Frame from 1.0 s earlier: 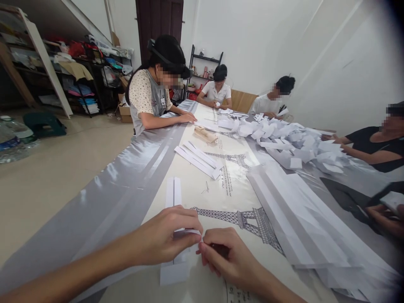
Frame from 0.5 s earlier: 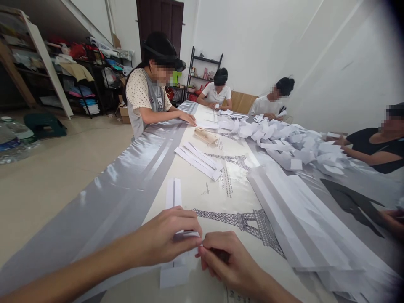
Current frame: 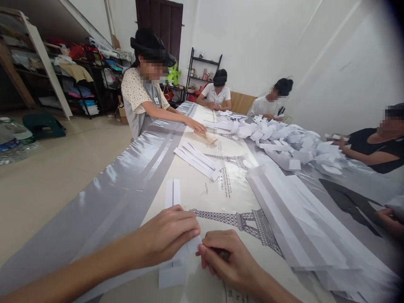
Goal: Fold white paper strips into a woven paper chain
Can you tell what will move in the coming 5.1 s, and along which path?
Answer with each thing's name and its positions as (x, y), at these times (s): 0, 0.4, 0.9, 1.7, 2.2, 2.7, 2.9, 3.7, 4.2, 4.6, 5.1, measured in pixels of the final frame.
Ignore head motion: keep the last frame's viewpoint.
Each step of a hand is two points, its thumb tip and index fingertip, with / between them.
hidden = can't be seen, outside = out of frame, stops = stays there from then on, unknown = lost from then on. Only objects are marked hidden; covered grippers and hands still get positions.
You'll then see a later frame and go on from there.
folded white paper strip: (169, 257) (165, 259) (156, 241) (152, 233) (154, 229) (183, 192) (183, 188) (191, 161) stops
left hand: (198, 229)/(192, 245) (198, 230)/(192, 243) (185, 204)/(184, 210) (192, 217)/(187, 227) (189, 216)/(194, 215) (177, 213)/(182, 219) (177, 217)/(185, 221) (177, 218)/(181, 222) (181, 215)/(185, 219) stops
right hand: (201, 246)/(205, 272) (200, 248)/(204, 272) (204, 234)/(209, 260) (204, 235)/(206, 247) (208, 231)/(207, 213) (217, 215)/(212, 209) (214, 215)/(209, 204) (212, 184)/(211, 175) (215, 181)/(217, 168) (217, 182)/(219, 168) (261, 192)/(263, 181)

